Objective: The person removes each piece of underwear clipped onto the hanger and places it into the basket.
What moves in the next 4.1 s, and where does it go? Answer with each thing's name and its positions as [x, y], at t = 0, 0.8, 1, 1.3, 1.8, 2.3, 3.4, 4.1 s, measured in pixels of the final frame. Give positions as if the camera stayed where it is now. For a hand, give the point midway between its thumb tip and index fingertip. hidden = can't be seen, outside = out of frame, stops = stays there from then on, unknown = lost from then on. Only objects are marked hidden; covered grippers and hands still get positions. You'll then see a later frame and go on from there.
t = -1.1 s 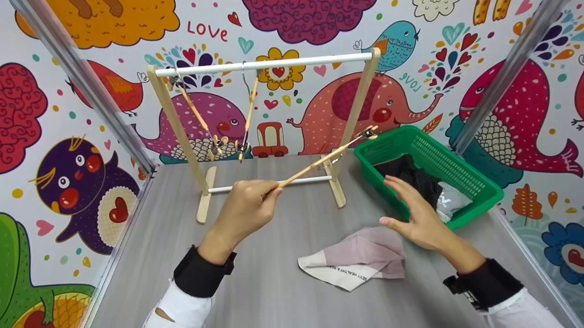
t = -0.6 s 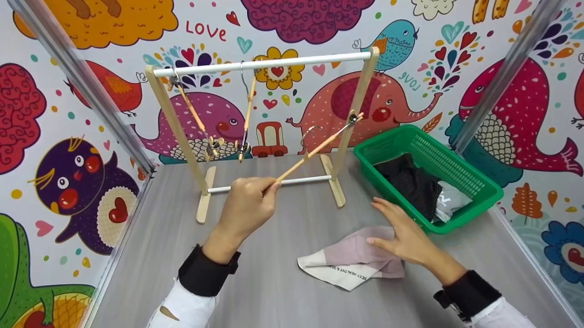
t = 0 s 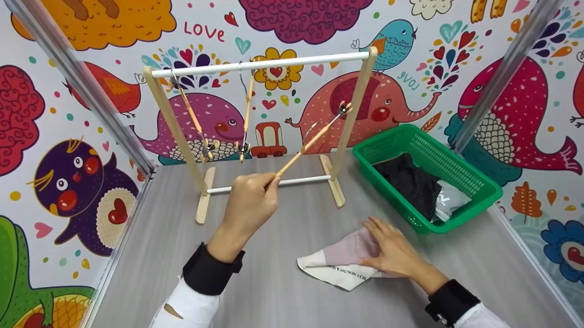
wooden clip hanger: [314, 141] [301, 123] [300, 120] [301, 109] [298, 92] [300, 92] [301, 93] [292, 97]
pink and white underwear: [351, 258] [347, 261] [345, 261] [346, 262] [348, 259] [353, 257] [383, 225] [403, 205]
left hand: [281, 184] [281, 170] [285, 165] [288, 150] [288, 133] [292, 130] [293, 128] [286, 138]
right hand: [359, 245] [357, 262] [358, 262] [359, 259] [361, 256] [365, 253] [392, 222] [415, 201]

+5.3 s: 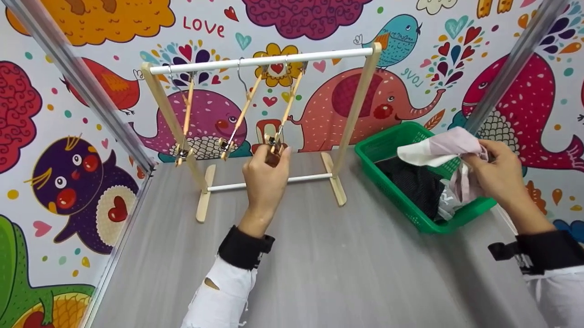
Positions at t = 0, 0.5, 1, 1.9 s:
pink and white underwear: [451, 151] [457, 141] [423, 169] [423, 169]
left hand: [286, 155] [281, 161] [280, 166] [276, 189]
right hand: [468, 151] [474, 139] [475, 142] [465, 150]

